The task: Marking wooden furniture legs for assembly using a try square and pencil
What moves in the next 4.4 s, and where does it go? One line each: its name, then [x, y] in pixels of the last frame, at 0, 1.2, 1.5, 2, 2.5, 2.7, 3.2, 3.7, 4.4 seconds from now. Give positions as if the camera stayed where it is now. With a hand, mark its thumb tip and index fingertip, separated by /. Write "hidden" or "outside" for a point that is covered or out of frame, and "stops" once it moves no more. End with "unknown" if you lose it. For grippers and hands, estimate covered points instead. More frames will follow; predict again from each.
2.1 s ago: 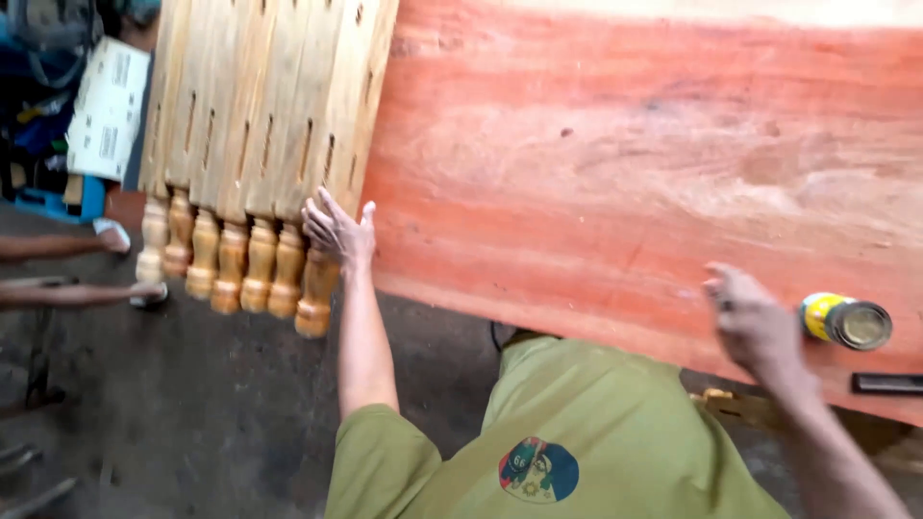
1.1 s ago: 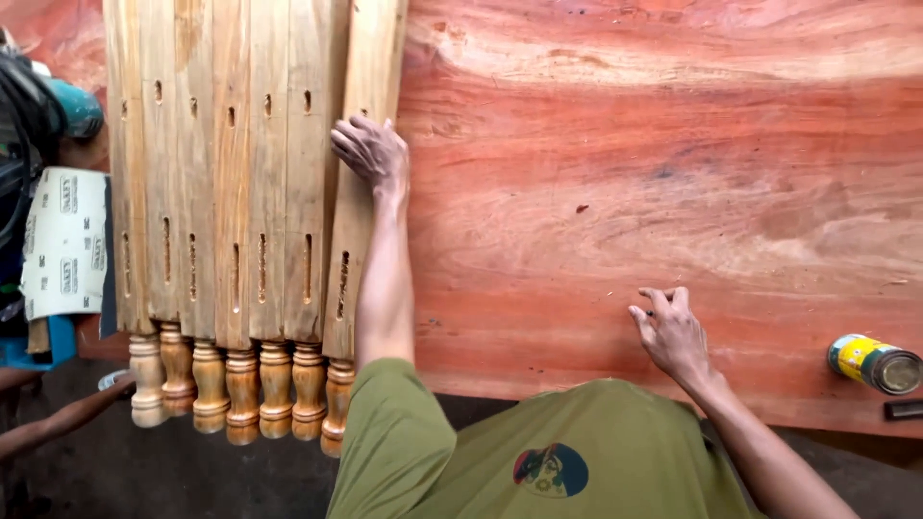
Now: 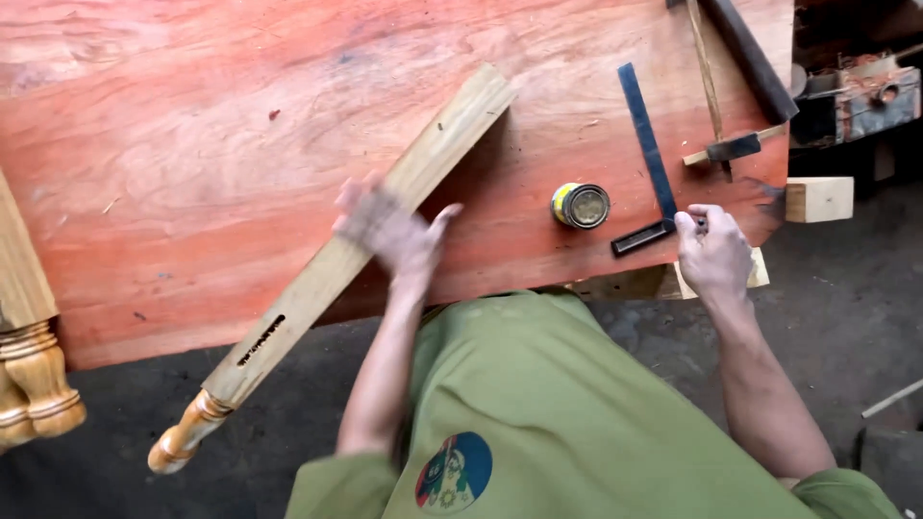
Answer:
metal try square: [653, 166] [353, 215] [301, 250] [308, 254] stops
thin blue pencil: hidden [475, 265] [486, 199] [396, 162] [387, 163] [385, 158] [421, 195] stops
left hand: [463, 206]/[376, 170] [347, 232]/[359, 210] [315, 234]/[309, 216] stops
right hand: [677, 213]/[687, 210] [449, 280]/[447, 260] [462, 163]/[445, 192] [381, 178]/[367, 164] [371, 178]/[363, 172] [364, 177]/[361, 159] [396, 189]/[397, 185] [394, 192]/[402, 193] [393, 192]/[404, 194]

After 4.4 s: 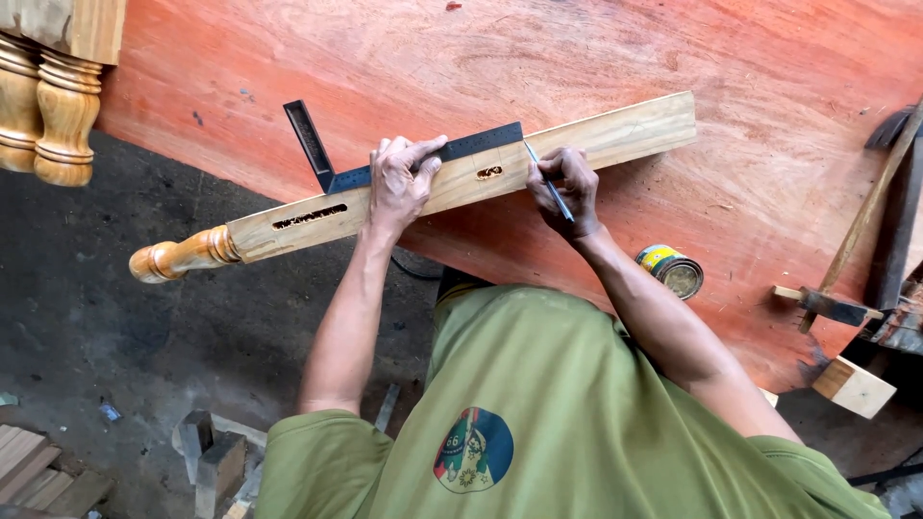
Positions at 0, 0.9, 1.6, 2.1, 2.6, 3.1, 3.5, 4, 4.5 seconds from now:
metal try square: [404, 163] [404, 163] [515, 215] [529, 186] [531, 196] stops
thin blue pencil: [549, 183] [547, 180] [544, 273] [556, 265] [612, 254] [567, 190] [558, 181] stops
left hand: [439, 159]/[445, 139] [439, 159]/[445, 141] [496, 206]/[499, 212] [484, 136]/[486, 117] [492, 149]/[490, 126] stops
right hand: [533, 163]/[543, 172] [532, 161]/[541, 170] [533, 227]/[540, 219] [546, 248]/[539, 260] [621, 227]/[594, 245] [564, 190]/[566, 177] [553, 176]/[553, 169] [549, 180]/[548, 175] [550, 183]/[548, 181]

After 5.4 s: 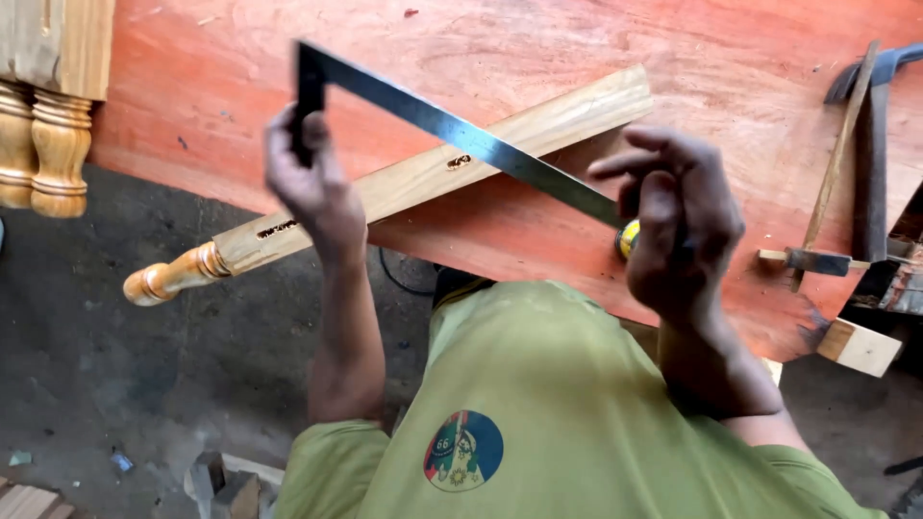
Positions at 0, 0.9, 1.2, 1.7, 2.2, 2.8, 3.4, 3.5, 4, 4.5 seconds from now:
wooden furniture leg with turned foot: [407, 183] [401, 192] [426, 204] [438, 201] [446, 194] [451, 191] [454, 192] [453, 193] [444, 197] [427, 209]
metal try square: [440, 124] [678, 66] [564, 81] [466, 121] [470, 112] [470, 111] [470, 109] [468, 109] [468, 108] [468, 116]
thin blue pencil: hidden hidden [586, 233] [522, 256] [521, 252] [522, 253] [521, 252] [523, 250] [590, 178] [522, 164]
left hand: [330, 122]/[328, 115] [415, 196]/[417, 170] [482, 228]/[445, 187] [494, 222]/[501, 180] [490, 214]/[506, 176] stops
right hand: [634, 176]/[602, 154] [651, 136]/[652, 154] [590, 165]/[599, 166] [506, 192]/[508, 192] [503, 187]/[503, 190] [505, 185]/[503, 189] [505, 187]/[503, 189] [504, 187]/[504, 190] [569, 170]/[556, 171] [523, 177]/[517, 163]

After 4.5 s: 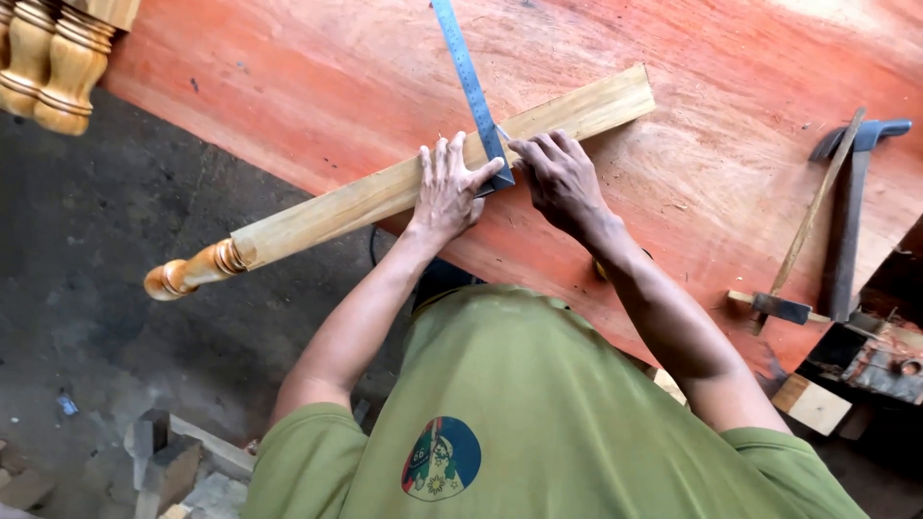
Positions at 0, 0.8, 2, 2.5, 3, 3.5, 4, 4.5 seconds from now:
wooden furniture leg with turned foot: [418, 180] [416, 181] [437, 216] [407, 156] [420, 162] stops
metal try square: [475, 98] [481, 94] [707, 141] [710, 140] [872, 170] [665, 112] [537, 138] [544, 144]
thin blue pencil: [515, 147] hidden [639, 286] [645, 296] [713, 316] [606, 263] [706, 153] [696, 136]
left hand: [478, 196]/[498, 162] [426, 206]/[423, 146] [455, 236]/[419, 191] [429, 198]/[398, 119] [708, 175]/[713, 109] [491, 195]/[492, 206] [458, 122]/[458, 128] [463, 131]/[453, 130]
right hand: [514, 160]/[510, 145] [519, 169]/[514, 178] [682, 221]/[668, 222] [687, 232]/[672, 232] [796, 264]/[770, 269] [599, 202]/[605, 193] [678, 135]/[678, 125] [664, 117]/[672, 106]

